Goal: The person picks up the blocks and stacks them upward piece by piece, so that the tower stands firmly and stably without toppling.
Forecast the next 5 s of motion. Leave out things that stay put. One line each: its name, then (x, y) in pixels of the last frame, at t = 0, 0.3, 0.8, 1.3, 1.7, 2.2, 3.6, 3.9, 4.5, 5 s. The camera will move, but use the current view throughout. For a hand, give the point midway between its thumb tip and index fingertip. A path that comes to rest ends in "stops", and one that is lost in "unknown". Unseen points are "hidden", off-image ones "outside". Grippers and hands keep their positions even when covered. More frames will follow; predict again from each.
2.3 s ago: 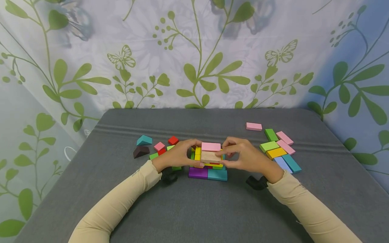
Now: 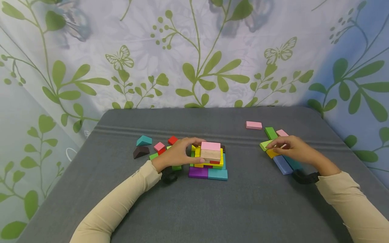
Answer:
light blue block: (283, 165) (283, 165) (272, 167) (253, 154) (235, 144) (215, 144) (211, 143) stops
right hand: (274, 150) (284, 161) (276, 167) (261, 158) (242, 147) (223, 147) (222, 144) (239, 142) (280, 144) (284, 155)

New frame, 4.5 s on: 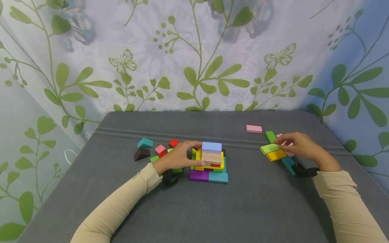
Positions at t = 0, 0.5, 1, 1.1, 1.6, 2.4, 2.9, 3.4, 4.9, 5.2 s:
yellow block: (276, 155) (276, 156) (272, 157) (270, 156) (252, 145) (222, 158) (216, 157) (213, 155) stops
right hand: (280, 147) (284, 158) (277, 158) (275, 157) (257, 148) (227, 161) (224, 160) (221, 158) (243, 142) (264, 138)

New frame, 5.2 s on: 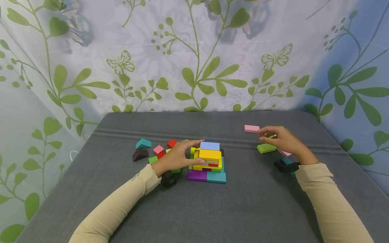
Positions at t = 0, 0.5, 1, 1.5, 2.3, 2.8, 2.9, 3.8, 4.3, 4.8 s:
lime green block: (266, 148) (266, 148) (263, 144) (251, 139) (223, 144) (213, 144) (212, 144) stops
right hand: (261, 138) (272, 148) (267, 145) (257, 141) (228, 146) (218, 147) (217, 146) (215, 146) (225, 145) (263, 154)

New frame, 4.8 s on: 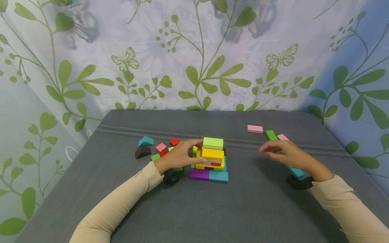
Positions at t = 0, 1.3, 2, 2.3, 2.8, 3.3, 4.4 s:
teal rectangular block: (296, 171) (266, 162) (236, 153) (222, 157) (212, 152) stops
right hand: (266, 154) (273, 165) (242, 157) (230, 159) (220, 156) (220, 155) (228, 145)

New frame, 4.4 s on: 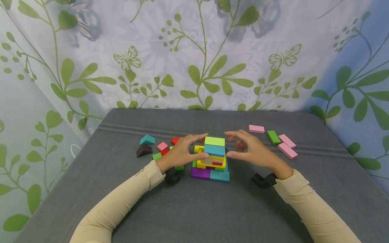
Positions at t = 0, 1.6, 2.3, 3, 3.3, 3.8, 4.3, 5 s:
pink rectangular block: (288, 151) (287, 150) (277, 146) (262, 136) (254, 133) (234, 134) (219, 139) (215, 139)
right hand: (230, 145) (299, 156) (287, 147) (273, 138) (264, 135) (244, 137) (229, 141) (225, 141)

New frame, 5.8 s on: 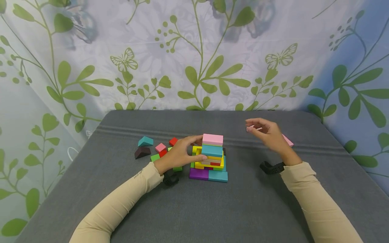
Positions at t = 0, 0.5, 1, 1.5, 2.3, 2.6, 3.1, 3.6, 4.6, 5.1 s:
pink rectangular block: (288, 141) (288, 141) (288, 141) (285, 140) (281, 128) (274, 126) (258, 125) (242, 127) (221, 144) (216, 150)
right hand: (250, 126) (285, 127) (291, 136) (289, 142) (289, 131) (284, 127) (267, 127) (252, 131) (230, 146) (226, 155)

